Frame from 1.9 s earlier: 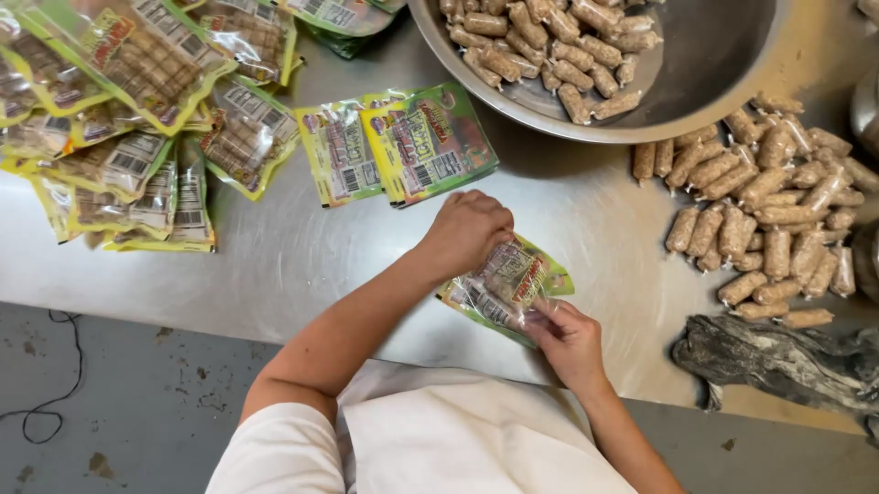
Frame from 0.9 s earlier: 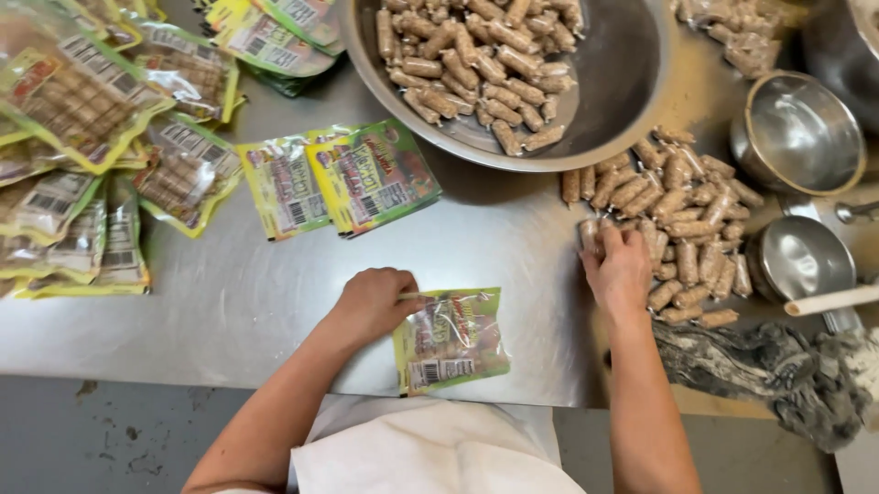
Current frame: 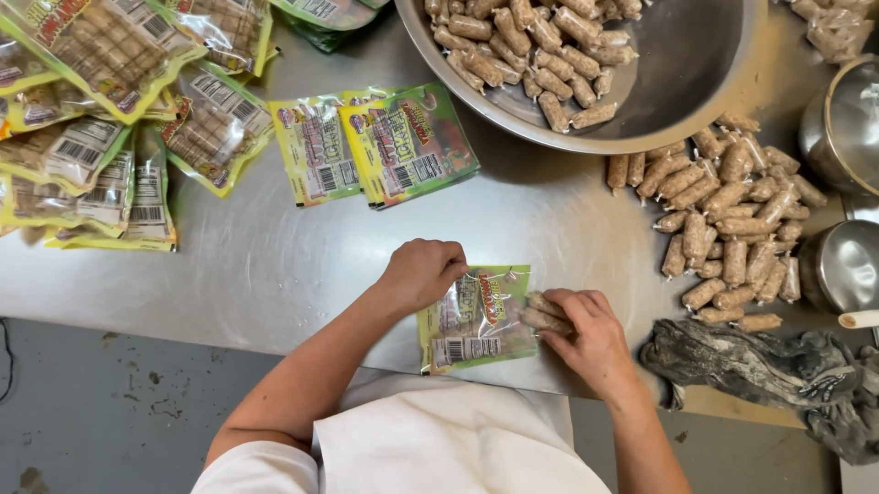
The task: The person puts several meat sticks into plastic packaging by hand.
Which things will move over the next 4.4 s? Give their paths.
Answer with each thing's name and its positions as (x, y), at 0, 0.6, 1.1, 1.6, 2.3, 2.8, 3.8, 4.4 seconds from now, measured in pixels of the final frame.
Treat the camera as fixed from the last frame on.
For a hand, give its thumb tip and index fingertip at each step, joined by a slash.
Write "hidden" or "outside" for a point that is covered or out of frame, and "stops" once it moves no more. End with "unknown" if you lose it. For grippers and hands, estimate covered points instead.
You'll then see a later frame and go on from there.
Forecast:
green and yellow plastic pouch: (477, 318) (480, 318) (478, 317) (477, 318) (449, 312) (440, 327) outside outside
green and yellow plastic pouch: (409, 143) (409, 143) (409, 143) (409, 143) (409, 143) (409, 143) (409, 143) (400, 124)
pair of wrapped meat sticks: (547, 314) (509, 299) (479, 310) hidden hidden hidden hidden hidden
wrapped meat stick: (694, 236) (694, 236) (694, 236) (688, 231) (473, 281) hidden hidden hidden
left hand: (462, 267)/(458, 270) (470, 273)/(463, 273) (465, 274)/(457, 274) (447, 274)/(440, 277) (446, 267)/(440, 269) (460, 269)/(448, 271) (56, 13)/outside (416, 169)/(413, 161)
right hand: (546, 336)/(547, 296) (523, 315)/(548, 284) (535, 273)/(511, 253) (689, 239)/(704, 226) (503, 267)/(483, 244) (482, 317)/(473, 252) (562, 287)/(558, 275) (610, 161)/(632, 135)

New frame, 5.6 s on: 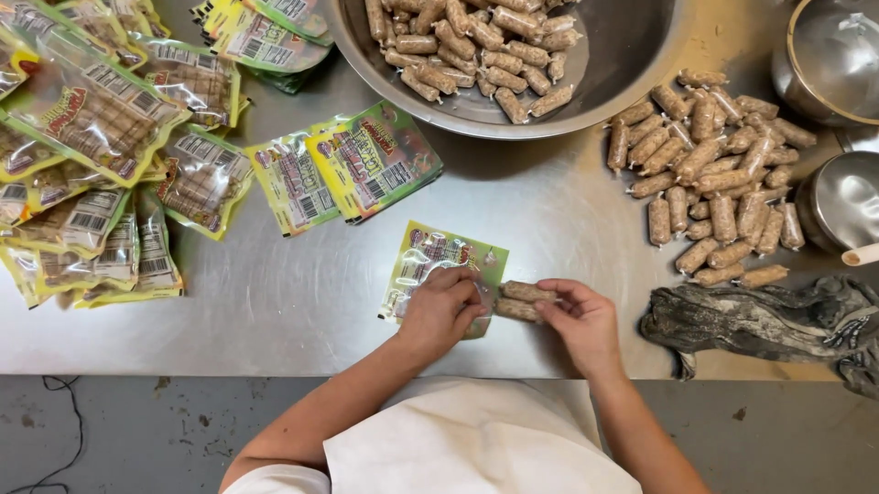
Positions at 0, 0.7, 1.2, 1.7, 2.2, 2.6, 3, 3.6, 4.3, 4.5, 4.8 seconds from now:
green and yellow plastic pouch: (442, 279) (461, 311) (454, 323) (455, 321) (459, 319) (455, 324) (456, 325) (456, 320) (451, 328) (423, 293) (214, 244)
pair of wrapped meat sticks: (523, 302) (453, 299) hidden hidden hidden hidden hidden hidden hidden hidden hidden
pair of wrapped meat sticks: (646, 139) (646, 139) (642, 141) (579, 225) (552, 290) (475, 315) (437, 310) hidden hidden hidden hidden
wrapped meat stick: (618, 144) (618, 144) (618, 144) (618, 144) (618, 144) (618, 144) (618, 144) (514, 300) (416, 302) hidden hidden
left hand: (487, 307)/(474, 304) (463, 262)/(456, 260) (434, 274)/(431, 276) (435, 271)/(432, 274) (435, 273)/(430, 276) (447, 276)/(444, 274) (448, 287)/(447, 282) (427, 300)/(421, 288) (425, 283)/(422, 283) (365, 275)/(364, 283) (153, 244)/(137, 234)
right hand: (535, 306)/(541, 281) (461, 319)/(471, 319) (608, 162)/(625, 151) (563, 256)/(580, 205) (564, 296)/(563, 269) (497, 315)/(502, 302) (498, 284)/(481, 257) (537, 311)/(541, 291) (450, 316)/(445, 261) (479, 286)/(485, 231) (547, 278)/(543, 258)

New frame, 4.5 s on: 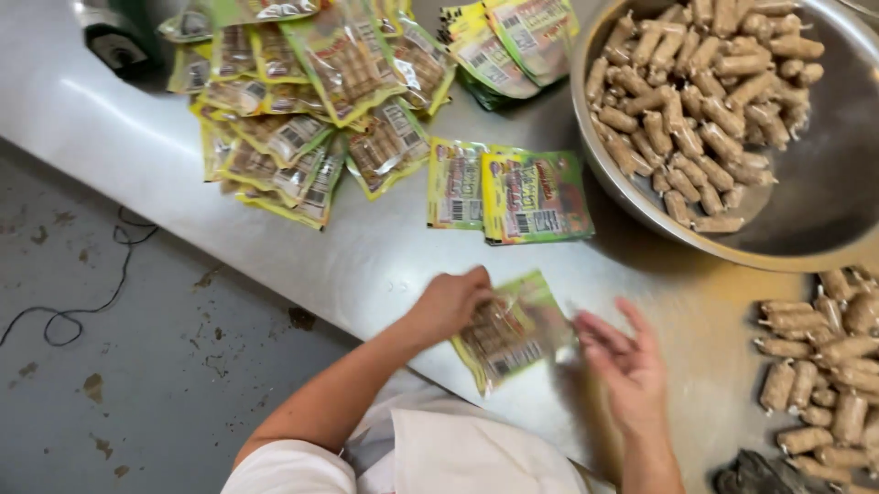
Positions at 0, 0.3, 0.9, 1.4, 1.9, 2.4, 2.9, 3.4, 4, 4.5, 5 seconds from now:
green and yellow plastic pouch: (511, 329) (361, 198) (337, 193) stops
green and yellow plastic pouch: (536, 196) (536, 196) (528, 189) (555, 202) (553, 312) stops
pair of wrapped meat sticks: hidden hidden hidden hidden (859, 263) (773, 291) (668, 363) (684, 394) (682, 397) (619, 393) (598, 360)
left hand: (487, 291)/(480, 296) (339, 179)/(331, 165) (505, 235)/(513, 227) (531, 270)/(531, 264) (565, 373)/(559, 352) (576, 350)/(565, 347) (580, 386)/(576, 356) (584, 370)/(575, 349) (574, 351)/(566, 348) stops
right hand: (591, 354)/(616, 307) (653, 379)/(653, 357) (700, 381)/(697, 370) (742, 241)/(788, 209) (857, 256)/(863, 251) (775, 310)/(772, 291) (664, 363)/(678, 357) (697, 405)/(686, 384) (687, 410)/(686, 378) (618, 408)/(632, 383) (601, 375)/(613, 353)

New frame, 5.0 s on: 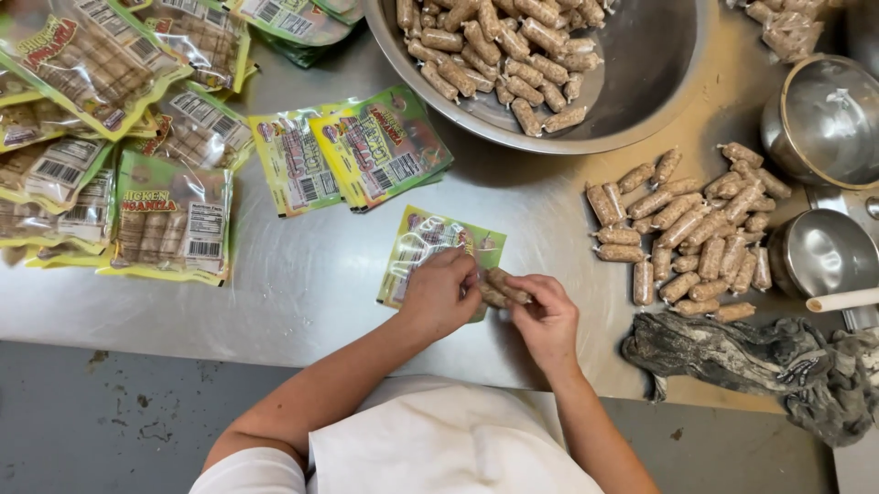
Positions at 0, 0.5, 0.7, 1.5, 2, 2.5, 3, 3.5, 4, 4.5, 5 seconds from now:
green and yellow plastic pouch: (442, 262) (469, 307) (466, 312) (460, 311) (463, 319) (463, 312) (455, 315) (453, 318) (289, 212) (162, 190) (162, 190)
pair of wrapped meat sticks: (501, 290) (471, 295) (457, 301) hidden hidden hidden hidden hidden hidden hidden hidden
pair of wrapped meat sticks: (619, 244) (619, 244) (619, 244) (535, 297) (462, 304) hidden hidden hidden hidden hidden hidden
wrapped meat stick: (600, 204) (600, 204) (600, 204) (600, 204) (600, 204) (590, 209) (471, 278) (455, 288) hidden hidden hidden
left hand: (477, 290)/(467, 286) (485, 258)/(487, 239) (481, 259)/(476, 260) (434, 266)/(427, 271) (452, 276)/(442, 277) (438, 279)/(431, 277) (424, 273)/(421, 276) (431, 271)/(426, 276) (235, 209)/(247, 214) (405, 202)/(394, 175) (418, 195)/(410, 194)
right hand: (509, 301)/(511, 278) (482, 337)/(478, 317) (468, 325)/(474, 320) (541, 317)/(547, 301) (528, 280)/(517, 258) (586, 227)/(592, 211) (476, 277)/(482, 267) (460, 309)/(454, 256) (576, 255)/(578, 234) (558, 279)/(558, 268) (626, 198)/(631, 191)

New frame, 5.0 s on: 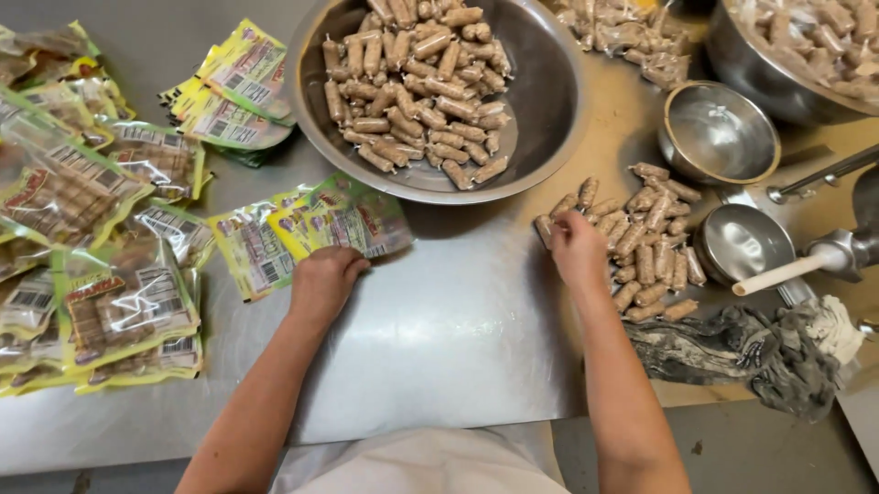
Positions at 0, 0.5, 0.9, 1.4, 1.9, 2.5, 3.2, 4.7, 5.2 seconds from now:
green and yellow plastic pouch: (341, 225) (406, 333) (403, 333) (407, 332) (425, 371) (419, 376) (419, 368) (412, 368) (408, 369)
pair of wrapped meat sticks: (552, 225) (553, 215) (495, 322) (462, 348) (420, 360) (414, 373) hidden hidden hidden
wrapped meat stick: hidden hidden (581, 264) (581, 264) (581, 264) (581, 264) (581, 264) (506, 311) (405, 337)
left hand: (368, 260)/(360, 260) (451, 369)/(433, 351) (450, 356)/(438, 349) (445, 350)/(437, 353) (416, 328)/(409, 330) (416, 326)/(411, 332) (387, 329)/(384, 333) (386, 343)/(380, 347) (380, 332)/(378, 334)
right hand: (554, 228)/(558, 221) (537, 212)/(561, 201) (498, 312)/(497, 300) (468, 348)/(464, 326) (447, 381)/(449, 378) (433, 401)/(440, 390) (593, 299)/(604, 293) (528, 319)/(517, 301) (445, 304)/(434, 302)

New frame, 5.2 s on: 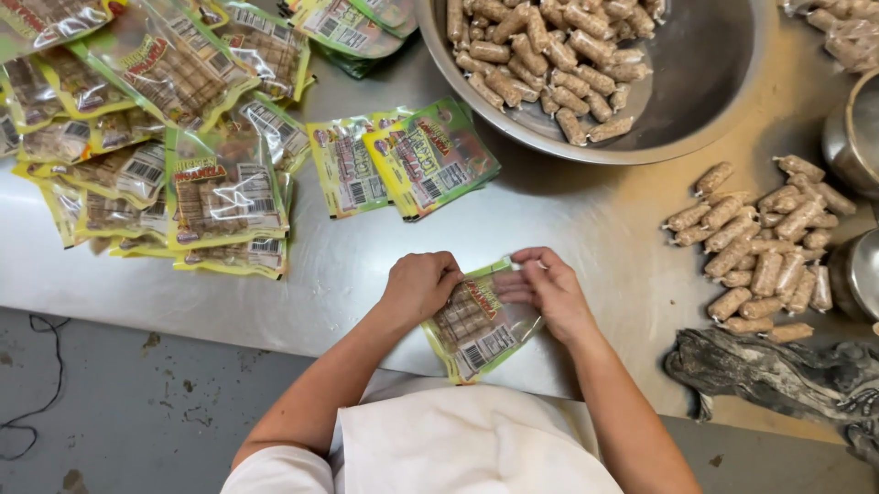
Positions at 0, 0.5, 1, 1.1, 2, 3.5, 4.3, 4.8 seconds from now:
green and yellow plastic pouch: (481, 320) (461, 299) (191, 191) (203, 194) (195, 173) stops
green and yellow plastic pouch: (431, 158) (431, 158) (431, 158) (431, 158) (451, 163) (490, 290) (514, 300) (513, 316)
pair of wrapped meat sticks: hidden hidden hidden hidden (672, 248) (575, 327) (529, 319) (500, 308)
left hand: (456, 276)/(452, 276) (435, 268)/(430, 268) (248, 187)/(189, 150) (261, 184)/(211, 145) (460, 213)/(456, 211) (528, 311)/(518, 306) (553, 305)/(542, 308) (530, 274)/(522, 272)
right hand: (529, 262)/(515, 257) (544, 267)/(545, 230) (592, 290)/(587, 281) (590, 292)/(584, 284) (676, 249)/(686, 232) (587, 334)/(599, 313) (524, 337)/(528, 308) (500, 336)/(519, 336)

